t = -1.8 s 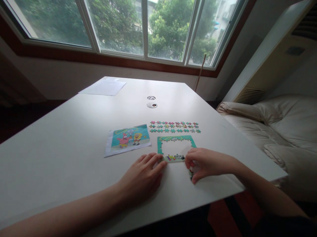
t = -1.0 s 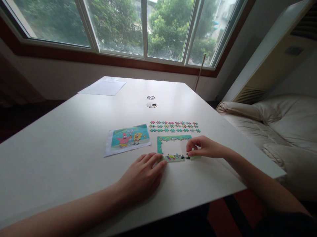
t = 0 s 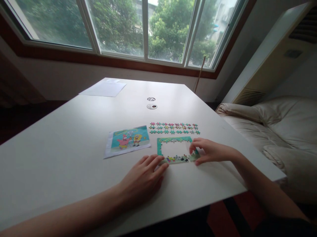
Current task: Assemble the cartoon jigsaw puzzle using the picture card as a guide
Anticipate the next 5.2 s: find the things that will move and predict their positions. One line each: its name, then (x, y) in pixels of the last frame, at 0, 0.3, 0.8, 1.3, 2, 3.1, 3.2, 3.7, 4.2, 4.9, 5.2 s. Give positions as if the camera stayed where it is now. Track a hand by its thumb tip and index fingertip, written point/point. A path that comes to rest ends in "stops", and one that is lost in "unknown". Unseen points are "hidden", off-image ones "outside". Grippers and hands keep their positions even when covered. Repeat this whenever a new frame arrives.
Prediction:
left hand: (159, 173)/(168, 168) (173, 181)/(180, 175) (179, 180)/(186, 173) (172, 173)/(181, 167) (150, 170)/(159, 163) (148, 171)/(153, 156) (148, 171)/(149, 155) stops
right hand: (196, 165)/(193, 155) (194, 163)/(193, 157) (193, 161)/(192, 156) (195, 155)/(190, 145) (199, 162)/(188, 139) unknown

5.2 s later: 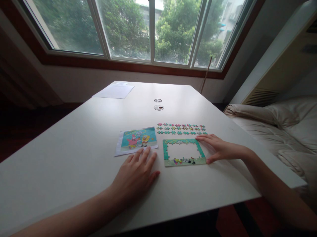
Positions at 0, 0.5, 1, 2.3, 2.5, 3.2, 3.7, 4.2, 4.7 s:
turquoise jigsaw piece: (160, 132) (160, 132) (160, 132) (159, 132) (167, 134) (167, 144) stops
left hand: (156, 170)/(156, 155) (160, 183)/(168, 167) (161, 183)/(168, 166) (160, 184)/(170, 168) (161, 184)/(170, 167) (165, 164)/(167, 156) stops
right hand: (207, 163)/(195, 139) (207, 164)/(195, 139) (204, 157)/(194, 139) (162, 135)/(159, 131) (169, 136)/(166, 136) (169, 144)/(167, 142) (171, 145)/(170, 143) (169, 147)/(169, 145) (169, 148)/(169, 146)

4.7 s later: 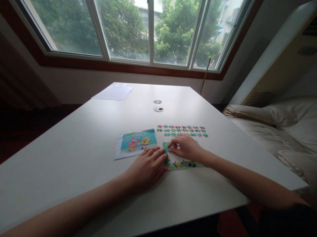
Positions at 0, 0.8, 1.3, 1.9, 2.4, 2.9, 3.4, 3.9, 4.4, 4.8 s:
left hand: (164, 168)/(168, 158) (166, 173)/(173, 161) (164, 174)/(172, 161) (162, 172)/(170, 166) stops
right hand: (170, 151)/(169, 148) (211, 141)/(206, 138) (214, 136)/(211, 134) (213, 138)/(209, 133) (211, 137)/(208, 133) (210, 136)/(208, 134) (209, 135)/(208, 134) (210, 134)/(208, 134) (209, 132)/(207, 133) (198, 134)/(195, 135)

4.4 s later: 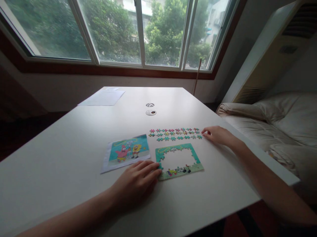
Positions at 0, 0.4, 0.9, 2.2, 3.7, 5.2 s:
turquoise jigsaw piece: (187, 137) (187, 137) (188, 137) (163, 164) (162, 168) (162, 168)
left hand: (154, 178)/(163, 174) (154, 178)/(163, 174) (155, 177)/(163, 174) (156, 180)/(163, 178) (156, 180)/(161, 165) (156, 179)/(160, 167)
right hand: (204, 134)/(202, 134) (192, 137)/(190, 137) (190, 138)/(188, 138) (165, 167)/(163, 167) (202, 130)/(201, 132) (201, 131)/(202, 132)

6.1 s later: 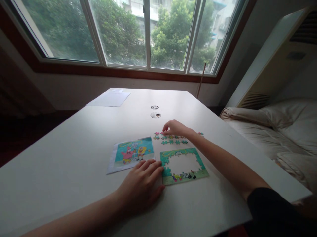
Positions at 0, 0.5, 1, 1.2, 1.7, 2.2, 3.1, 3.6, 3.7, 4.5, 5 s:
pink and turquoise jigsaw piece: (163, 133) (163, 133) (168, 164) (167, 165) (167, 165) (167, 165) (168, 163) (169, 164) (169, 164) (178, 164) (173, 165)
right hand: (164, 135)/(164, 133) (164, 135)/(164, 133) (168, 164)/(169, 163) (167, 166)/(168, 164) (167, 166)/(168, 164) (171, 170)/(171, 163) (170, 171)/(166, 165) (169, 171)/(166, 164) (170, 169)/(165, 164) (182, 164)/(178, 161) (176, 167)/(177, 165)

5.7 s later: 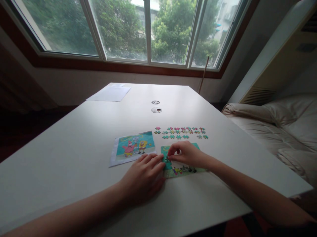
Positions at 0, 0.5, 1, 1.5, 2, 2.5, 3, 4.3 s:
left hand: (162, 176)/(166, 168) (162, 177)/(168, 162) (163, 176)/(169, 162) (162, 176)/(167, 161) (164, 179)/(171, 175) stops
right hand: (169, 158)/(169, 158) (169, 160)/(171, 158) (176, 161)/(170, 163) (182, 154)/(174, 152) (206, 144)/(206, 142) (210, 145)/(210, 143) (212, 130)/(204, 129) (204, 128)/(202, 127)

